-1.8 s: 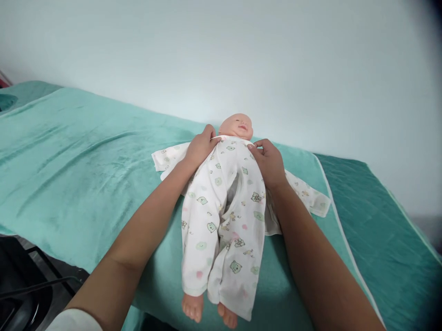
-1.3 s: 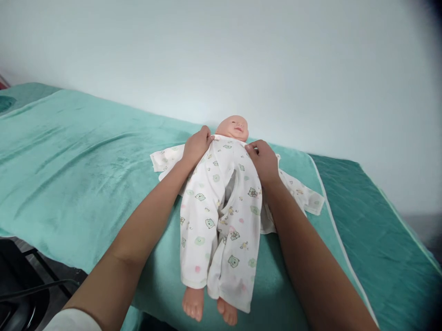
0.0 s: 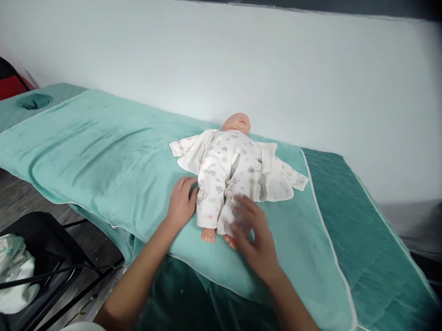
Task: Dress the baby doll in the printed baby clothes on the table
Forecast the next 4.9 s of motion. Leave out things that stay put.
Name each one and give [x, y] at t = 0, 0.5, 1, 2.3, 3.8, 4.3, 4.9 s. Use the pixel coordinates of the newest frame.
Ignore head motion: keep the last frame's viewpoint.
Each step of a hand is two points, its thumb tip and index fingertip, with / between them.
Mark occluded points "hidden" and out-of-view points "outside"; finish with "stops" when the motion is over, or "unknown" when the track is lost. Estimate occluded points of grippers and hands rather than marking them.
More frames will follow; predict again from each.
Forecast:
left hand: [196, 189]/[201, 182] [197, 227]/[200, 226] [191, 229]/[193, 225] [198, 231]/[199, 218] [217, 239]/[221, 237] [212, 241]/[216, 232] [204, 235]/[203, 238]
right hand: [235, 223]/[234, 207] [216, 232]/[212, 231] [241, 248]/[240, 232] [221, 243]/[217, 234] [237, 250]/[238, 246] [242, 253]/[241, 248] [237, 249]/[237, 241]

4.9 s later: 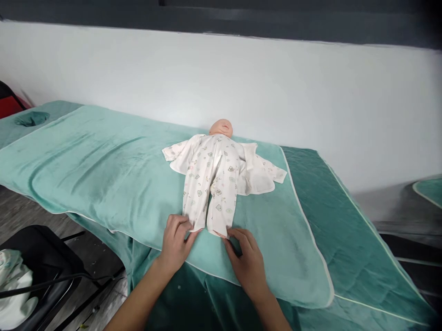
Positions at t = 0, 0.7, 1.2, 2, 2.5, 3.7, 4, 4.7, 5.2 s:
white printed baby shirt: [251, 169] [251, 169] [251, 169] [251, 169] [251, 169] [251, 169] [251, 171] [244, 167] [220, 163]
left hand: [196, 227]/[194, 229] [189, 186]/[193, 180] [201, 176]/[205, 170] [198, 181]/[199, 180] [193, 185]/[195, 186] [189, 184]/[192, 185] [181, 175]/[178, 172] [177, 170]/[177, 172] [199, 167]/[201, 170]
right hand: [226, 239]/[226, 232] [238, 200]/[233, 191] [230, 192]/[227, 185] [230, 195]/[224, 188] [234, 194]/[228, 193] [236, 192]/[235, 199] [259, 187]/[262, 183] [255, 164]/[254, 164] [230, 170]/[227, 173]

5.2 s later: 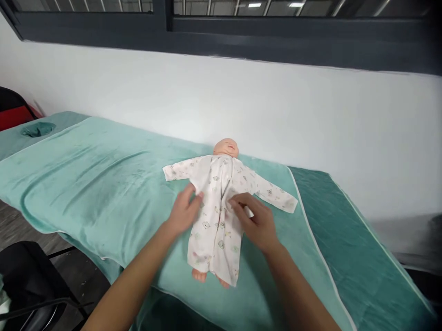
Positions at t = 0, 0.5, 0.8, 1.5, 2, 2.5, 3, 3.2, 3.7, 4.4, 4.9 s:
left hand: [201, 194]/[203, 196] [217, 173]/[218, 177] [231, 168]/[233, 170] [223, 153]/[224, 158] [223, 149]/[225, 150] [224, 153]/[223, 155] [223, 154]/[222, 157] [223, 154]/[220, 156] [230, 152]/[231, 155] [232, 155]/[231, 152] [227, 157]/[230, 156]
right hand: [235, 202]/[232, 204] [230, 159]/[234, 163] [235, 160]/[235, 164] [235, 155]/[231, 157] [236, 154]/[231, 155] [234, 155]/[231, 153] [234, 155]/[230, 154] [234, 155]/[229, 154] [235, 154]/[231, 153] [229, 158]/[230, 157] [229, 160]/[231, 157]

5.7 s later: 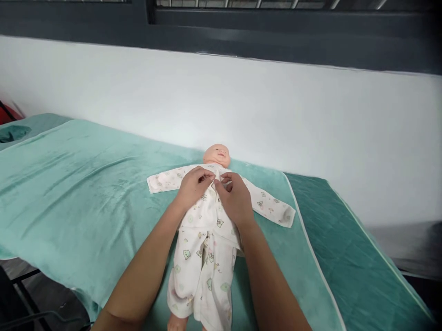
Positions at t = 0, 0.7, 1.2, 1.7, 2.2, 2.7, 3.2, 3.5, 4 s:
left hand: [213, 177]/[216, 179] [217, 178]/[216, 181] [217, 179]/[218, 181] [218, 179]/[216, 180] [216, 181]/[214, 178] [217, 198]/[213, 197] [220, 200]/[213, 201] [222, 203]/[216, 203] [222, 203]/[215, 202]
right hand: [218, 181]/[221, 179] [221, 182]/[222, 188] [222, 182]/[220, 181] [215, 187]/[218, 182] [215, 189]/[218, 182] [219, 202]/[223, 208] [225, 199]/[227, 203] [221, 201]/[222, 202] [214, 209]/[220, 204]

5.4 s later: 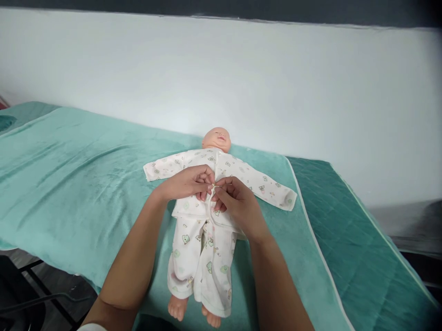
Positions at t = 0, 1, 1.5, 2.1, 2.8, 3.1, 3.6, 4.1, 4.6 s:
left hand: [216, 188]/[213, 186] [211, 184]/[212, 182] [194, 160]/[196, 161] [203, 160]/[209, 158] [215, 165]/[221, 155] stops
right hand: [214, 187]/[217, 186] [215, 186]/[216, 189] [221, 183]/[219, 183] [224, 181]/[223, 181] [219, 166]/[217, 157] [219, 165]/[216, 157] [217, 162]/[215, 154] [218, 164]/[216, 154] [221, 164]/[218, 155]

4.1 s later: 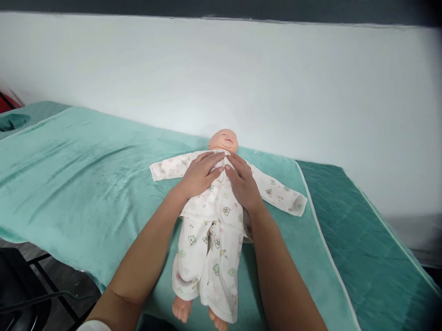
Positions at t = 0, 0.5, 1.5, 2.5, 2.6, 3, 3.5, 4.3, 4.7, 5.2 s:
left hand: [222, 168]/[229, 156] [223, 168]/[229, 156] [218, 165]/[222, 157] [216, 164]/[220, 157] [216, 164]/[220, 157] [207, 162]/[212, 156] [159, 179]/[154, 164] [150, 172]/[155, 161] [148, 167]/[150, 157] [150, 163]/[151, 160]
right hand: [226, 165]/[224, 155] [229, 166]/[226, 157] [229, 168]/[227, 157] [229, 168]/[227, 157] [229, 168]/[227, 158] [232, 168]/[229, 158] [261, 194]/[270, 183] [265, 205]/[276, 191] stops

